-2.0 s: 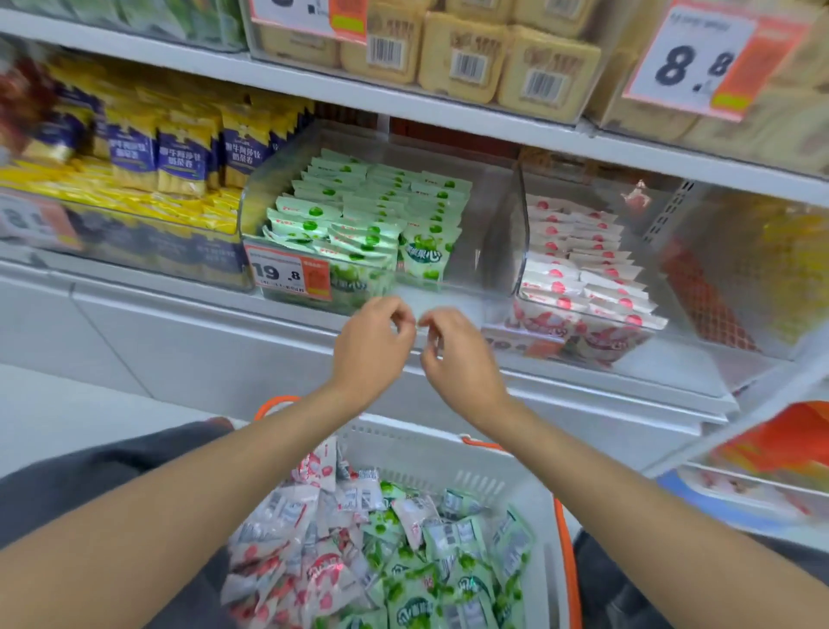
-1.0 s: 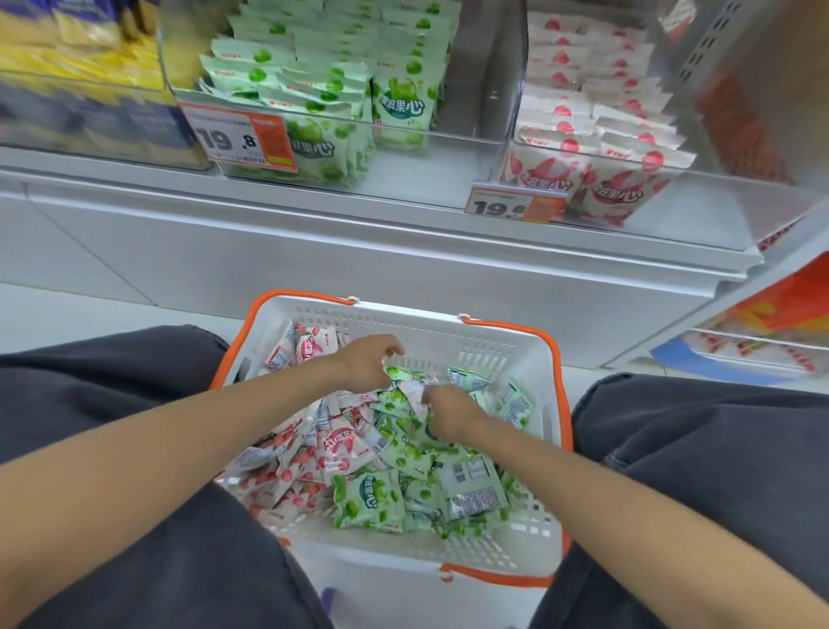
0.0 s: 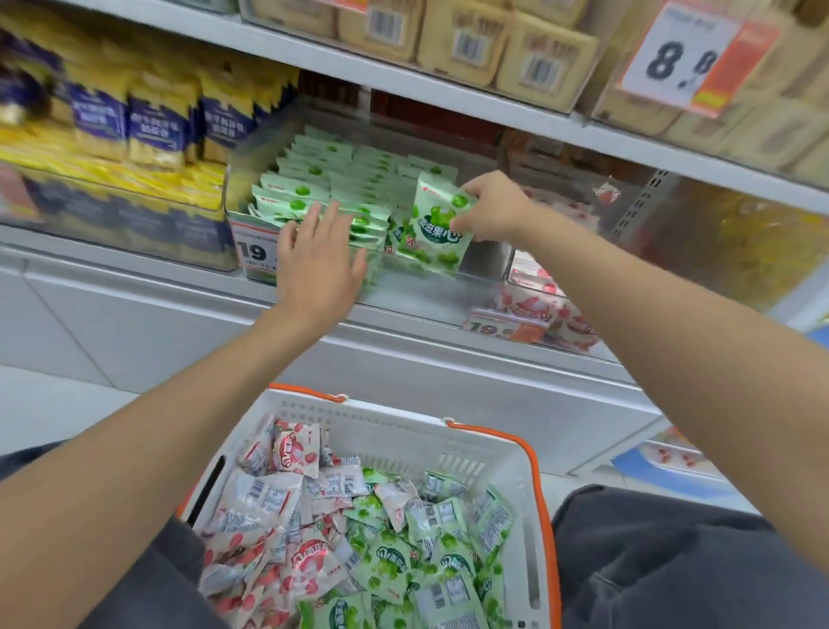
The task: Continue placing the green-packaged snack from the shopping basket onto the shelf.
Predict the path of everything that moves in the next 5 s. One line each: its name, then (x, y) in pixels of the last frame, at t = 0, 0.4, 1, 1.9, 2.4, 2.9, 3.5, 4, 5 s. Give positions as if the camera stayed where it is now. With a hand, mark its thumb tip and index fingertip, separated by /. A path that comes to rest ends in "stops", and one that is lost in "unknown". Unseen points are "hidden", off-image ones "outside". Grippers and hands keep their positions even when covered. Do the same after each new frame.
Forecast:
green snack packet: (438, 223) (408, 257) (407, 254) (410, 250) (410, 250) (410, 250) (410, 250) hidden hidden
green snack packet: (447, 602) (447, 602) (447, 602) (447, 602) (435, 548) (430, 384) (460, 206) (412, 249) (409, 250)
left hand: (361, 247)/(346, 211) (369, 262)/(343, 217) (376, 264)/(340, 222) (381, 472)/(384, 476) (378, 515)/(387, 490) (440, 410)/(437, 405) (381, 252)/(370, 227) (353, 261)/(355, 232) (353, 261)/(355, 230)
right hand: (452, 228)/(458, 209) (414, 259)/(426, 250) (413, 256)/(423, 254) (483, 569)/(474, 564) (445, 525)/(444, 533) (452, 358)/(460, 361) (488, 201)/(495, 203) (422, 241)/(448, 236) (410, 257)/(441, 249)

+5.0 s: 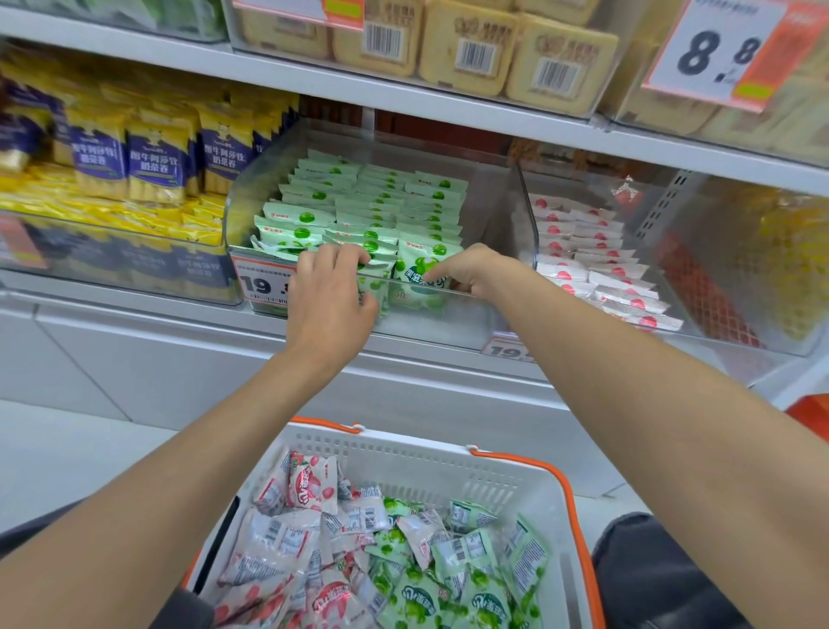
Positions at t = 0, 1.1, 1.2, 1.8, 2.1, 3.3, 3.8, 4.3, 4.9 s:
green snack packet: hidden hidden hidden (438, 582) (428, 440) (419, 290) stops
left hand: (361, 288)/(362, 256) (390, 527)/(399, 528) (393, 531)/(401, 533) (401, 498)/(390, 525) (403, 415)/(402, 471) (386, 304)/(350, 256) (391, 459)/(385, 464) (376, 555)/(365, 565) (442, 527)/(431, 485)
right hand: (422, 279)/(454, 266) (491, 620)/(455, 590) (488, 621)/(464, 597) (448, 564)/(448, 554) (447, 438)/(448, 440) (418, 274)/(426, 251) (444, 449)/(433, 446) outside/(462, 591) (460, 532)/(455, 506)

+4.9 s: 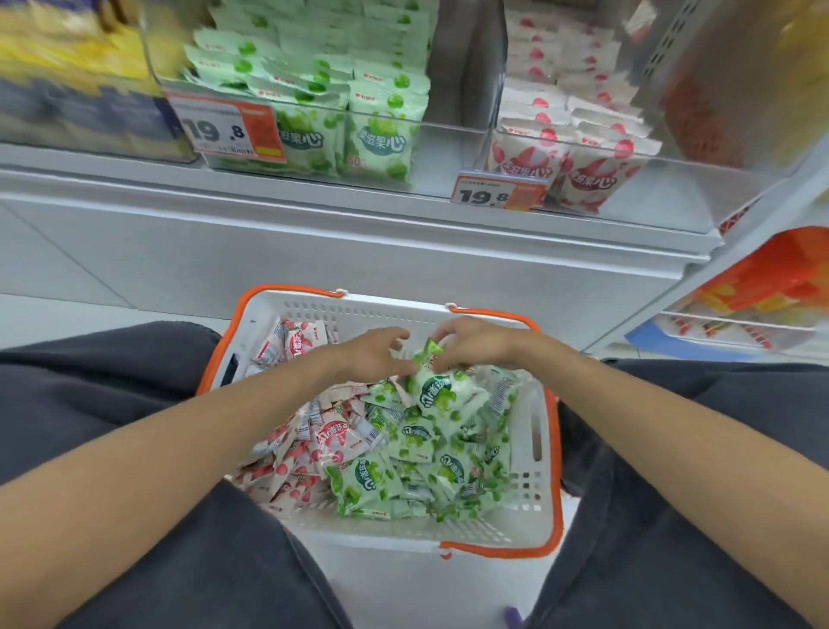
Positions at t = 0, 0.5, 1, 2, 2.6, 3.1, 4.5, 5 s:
green snack packet: (443, 390) (427, 279) (433, 40) (384, 126) stops
green snack packet: hidden hidden hidden hidden (412, 432) (430, 313) (385, 143) (379, 150)
left hand: (417, 364)/(410, 336) (386, 236)/(396, 256) (323, 147)/(333, 147) (366, 235)/(374, 245) (383, 341)/(385, 348) (420, 340)/(418, 322) (370, 89)/(371, 88) (367, 98)/(356, 120)
right hand: (433, 367)/(430, 350) (436, 286)/(430, 280) (445, 40)/(448, 7) (403, 108)/(383, 97) (433, 456)/(434, 455) (429, 281)/(420, 282) (385, 120)/(387, 116) (394, 113)/(399, 130)

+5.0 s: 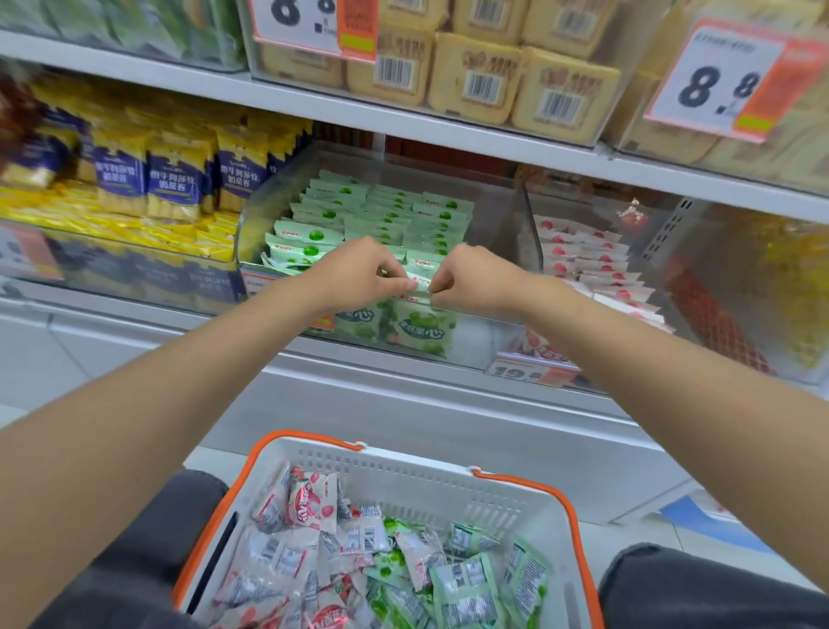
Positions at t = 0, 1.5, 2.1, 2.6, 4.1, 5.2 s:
green snack packet: hidden hidden hidden hidden (464, 582) (460, 405)
left hand: (417, 285)/(404, 299) (408, 220)/(402, 205) (399, 223)/(402, 210) (373, 248)/(367, 266) (389, 548)/(380, 569) (446, 426)/(440, 420)
right hand: (439, 298)/(444, 315) (474, 205)/(443, 236) (456, 186)/(436, 226) (433, 261)/(434, 290) outside/(457, 572) (481, 428)/(489, 396)

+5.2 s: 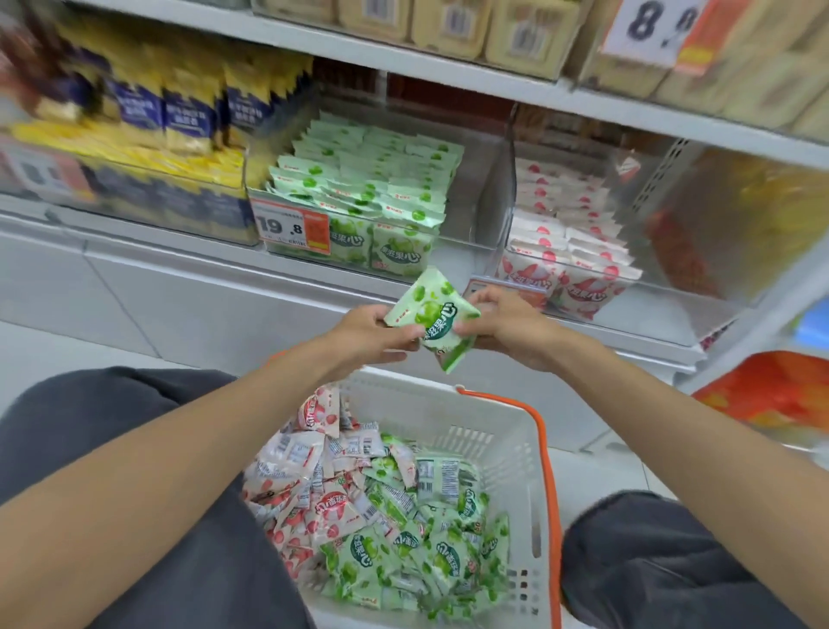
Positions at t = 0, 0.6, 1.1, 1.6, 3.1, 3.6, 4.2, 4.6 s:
green snack packet: (437, 318) (462, 246) (478, 135) (477, 162) (470, 184) (470, 189) (469, 178) (467, 180)
left hand: (423, 333)/(419, 331) (425, 205)/(421, 206) (449, 151)/(440, 147) (437, 164)/(428, 149) stops
right hand: (452, 336)/(462, 312) (465, 253)/(474, 245) (487, 133)/(486, 121) (486, 160)/(484, 147) (451, 199)/(467, 178) (452, 196)/(474, 174) (484, 162)/(482, 158) (490, 184)/(462, 199)

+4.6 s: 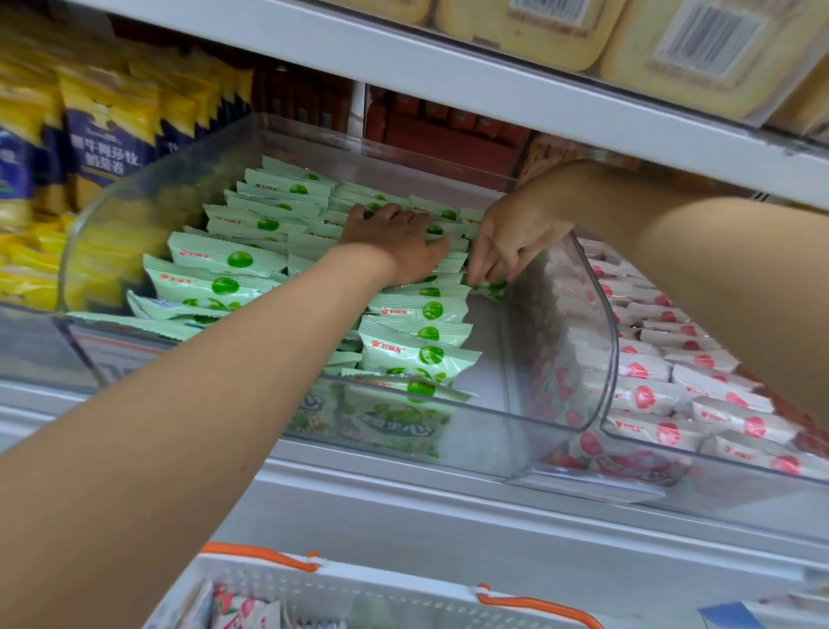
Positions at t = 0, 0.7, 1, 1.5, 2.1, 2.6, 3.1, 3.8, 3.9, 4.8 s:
green snack packet: outside outside outside outside outside outside outside outside outside (501, 217)
left hand: (444, 234)/(425, 207) (446, 231)/(428, 208) (435, 226)/(432, 224) (421, 578)/(420, 587) outside outside outside outside/(455, 569) outside/(459, 589) (437, 238)/(416, 219)
right hand: (523, 266)/(477, 284) (514, 243)/(482, 240) (486, 248)/(472, 255) (453, 579)/(435, 584) outside outside outside/(473, 602) outside/(541, 599) outside/(545, 592) (516, 213)/(510, 186)

